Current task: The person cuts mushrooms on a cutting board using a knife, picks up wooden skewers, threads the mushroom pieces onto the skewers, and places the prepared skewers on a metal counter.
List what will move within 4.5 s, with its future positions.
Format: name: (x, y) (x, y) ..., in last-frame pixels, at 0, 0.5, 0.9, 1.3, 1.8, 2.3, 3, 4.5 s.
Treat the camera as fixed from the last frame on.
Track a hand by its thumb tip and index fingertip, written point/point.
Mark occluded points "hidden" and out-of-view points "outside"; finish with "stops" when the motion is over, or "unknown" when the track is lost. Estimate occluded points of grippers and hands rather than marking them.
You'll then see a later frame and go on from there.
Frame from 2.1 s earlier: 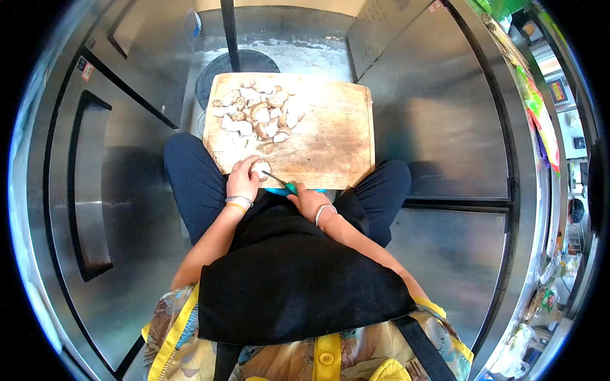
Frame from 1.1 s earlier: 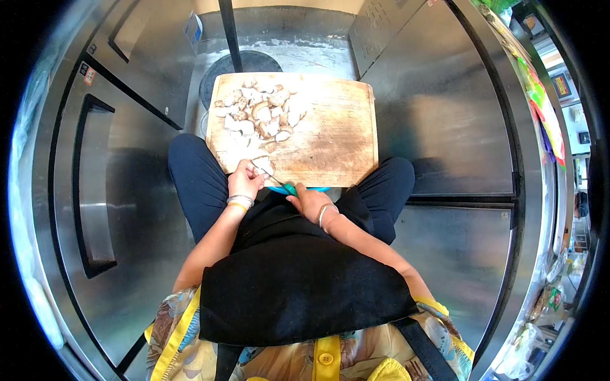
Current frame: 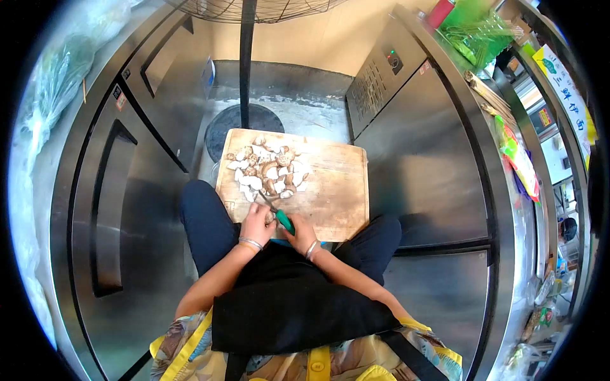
green-handled knife: (277, 212) (289, 165) (297, 170) (309, 208) (550, 210) (536, 247) stops
bundle of wooden skewers: (488, 95) (488, 95) (488, 95) (488, 95) (488, 95) (488, 95) (493, 100) (291, 225)
left hand: (272, 221)/(269, 209) (265, 166)/(258, 154) (243, 167)/(244, 161) (224, 163)/(227, 156) (229, 163)/(226, 159) (200, 173)/(202, 172) (211, 183)/(211, 179) (279, 214)/(281, 210)
right hand: (284, 229)/(285, 217) (283, 178)/(289, 169) (290, 183)/(294, 181) (311, 222)/(319, 212) (546, 220)/(549, 220) (530, 156)/(532, 150) (473, 91)/(480, 88) (302, 248)/(300, 256)

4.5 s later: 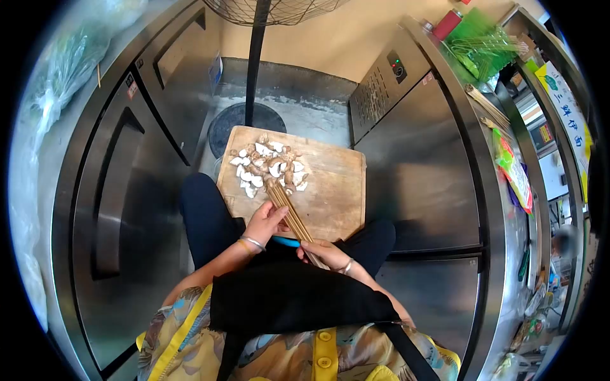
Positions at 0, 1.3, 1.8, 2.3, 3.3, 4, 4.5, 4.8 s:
bundle of wooden skewers: (294, 220) (328, 234) (318, 228) (319, 235) (319, 238) (322, 233) stops
mushroom piece: hidden (240, 149) (259, 182) (279, 203) (293, 215) (302, 223) stops
left hand: (284, 208)/(286, 205) (237, 149)/(244, 145) (250, 182)/(258, 175) (268, 202)/(271, 198) (290, 218)/(290, 213) (281, 199)/(280, 198) (245, 153)/(243, 145) (245, 153)/(242, 149)
right hand: (304, 243)/(300, 250) (327, 258)/(326, 248) (316, 256)/(318, 245) (318, 270)/(321, 245) (320, 271)/(324, 253) (326, 264)/(324, 253) (325, 266)/(325, 252) (328, 261)/(325, 251)

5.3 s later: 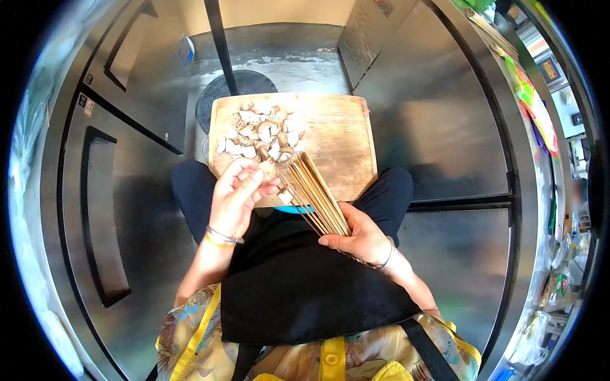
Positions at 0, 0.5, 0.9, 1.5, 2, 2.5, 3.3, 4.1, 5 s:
bundle of wooden skewers: (320, 197) (328, 202) (325, 201) (325, 202) (328, 199) (344, 206) (338, 206) (328, 203) (334, 198)
mushroom piece: (267, 170) (266, 172) (268, 175) (274, 185) (293, 198) (308, 191) hidden hidden hidden
mushroom piece: (221, 145) (221, 145) (221, 145) (221, 145) (221, 145) (221, 145) (223, 139) (277, 174) (280, 176)
left hand: (257, 173)/(260, 163) (260, 179)/(262, 163) (270, 185)/(265, 169) (271, 195)/(269, 182) (293, 207)/(295, 195) (308, 196)/(310, 186) (218, 142)/(216, 137) (275, 189)/(273, 167) (277, 192)/(273, 170)
right hand: (319, 240)/(321, 215) (327, 252)/(326, 219) (328, 255)/(323, 215) (325, 255)/(322, 216) (326, 248)/(328, 215) (345, 235)/(340, 233) (335, 233)/(331, 229) (326, 240)/(326, 216) (332, 240)/(334, 221)

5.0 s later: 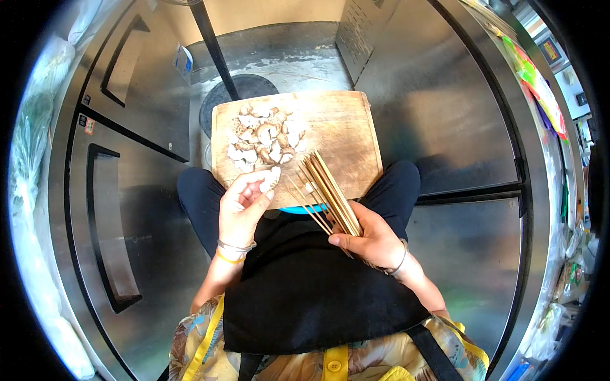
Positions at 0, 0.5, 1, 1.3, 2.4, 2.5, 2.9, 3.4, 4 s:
mushroom piece: (271, 179) (258, 172) (259, 176) (264, 179) (264, 184) (266, 184) (271, 192) (296, 197) (290, 205)
left hand: (273, 195)/(267, 173) (262, 189)/(256, 169) (265, 196)/(258, 171) (268, 198)/(261, 175) (270, 200)/(263, 178) (271, 201)/(265, 180) (270, 205)/(270, 190) (291, 200)/(289, 179) (233, 162)/(231, 155)
right hand: (331, 241)/(332, 221) (328, 239)/(324, 215) (329, 240)/(324, 218) (329, 239)/(324, 219) (326, 244)/(326, 225) (325, 244)/(327, 225) (325, 245)/(325, 227) (326, 229)/(328, 216) (331, 236)/(333, 221)

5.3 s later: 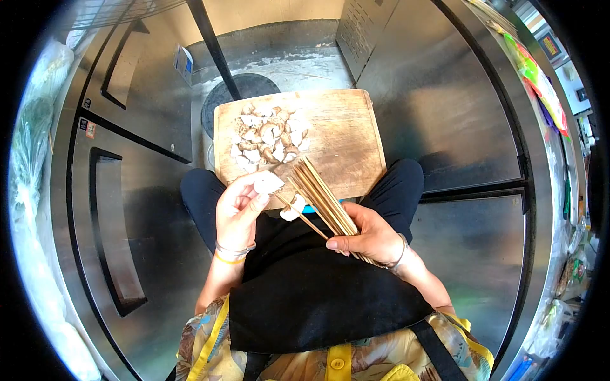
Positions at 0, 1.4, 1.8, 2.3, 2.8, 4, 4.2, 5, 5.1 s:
bundle of wooden skewers: (326, 203) (345, 196) (336, 201) (331, 203) (327, 205) (340, 201) (343, 201) (350, 196) (350, 198)
mushroom piece: (268, 183) (309, 189) (302, 199) (299, 201) (299, 206) hidden hidden hidden hidden
mushroom piece: hidden (244, 162) (247, 167) (254, 179) (270, 182) (304, 198) (309, 195) (317, 187) (314, 187)
left hand: (265, 196)/(264, 172) (261, 175)/(258, 171) (255, 173)/(245, 169) (249, 182)/(249, 172) (264, 191)/(265, 173) (299, 212)/(294, 191) (291, 199)/(278, 171) (297, 186)/(328, 184) (305, 196)/(332, 188)
right hand: (328, 245)/(329, 226) (341, 220)/(339, 215) (334, 235)/(332, 218) (326, 238)/(328, 220) (324, 244)/(325, 221) (333, 233)/(334, 218) (337, 232)/(336, 216) (345, 225)/(339, 204) (343, 225)/(340, 204)

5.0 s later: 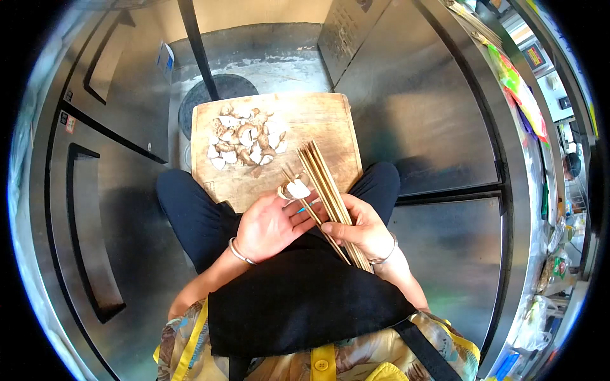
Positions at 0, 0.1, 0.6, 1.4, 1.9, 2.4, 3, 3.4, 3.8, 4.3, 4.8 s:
bundle of wooden skewers: (330, 198) (329, 200) (334, 200) (338, 196) (319, 197) (321, 201) (309, 201) (312, 203) stops
mushroom piece: (297, 190) (294, 189) (280, 199) (284, 187) (286, 186) (293, 188) hidden hidden hidden hidden hidden
mushroom piece: hidden hidden hidden (214, 151) (214, 151) (212, 148) (234, 165) (252, 168) (254, 174) (277, 194) (282, 200)
left hand: (276, 188)/(307, 186) (284, 198)/(311, 190) (306, 214)/(320, 194) (305, 192)/(321, 194) (296, 208)/(313, 208) (209, 151)/(208, 143) (226, 162)/(228, 153) (240, 173)/(245, 161) (243, 178)/(245, 165) (269, 201)/(272, 191) (216, 167)/(217, 158)
right hand: (325, 227)/(318, 206) (322, 227)/(319, 206) (327, 229)/(325, 211) (339, 230)/(334, 208) (318, 220)/(312, 213) (320, 226)/(316, 214) (307, 229)/(304, 209) (306, 234)/(307, 215) (307, 233)/(310, 216) (304, 234)/(307, 216) (312, 228)/(315, 220)

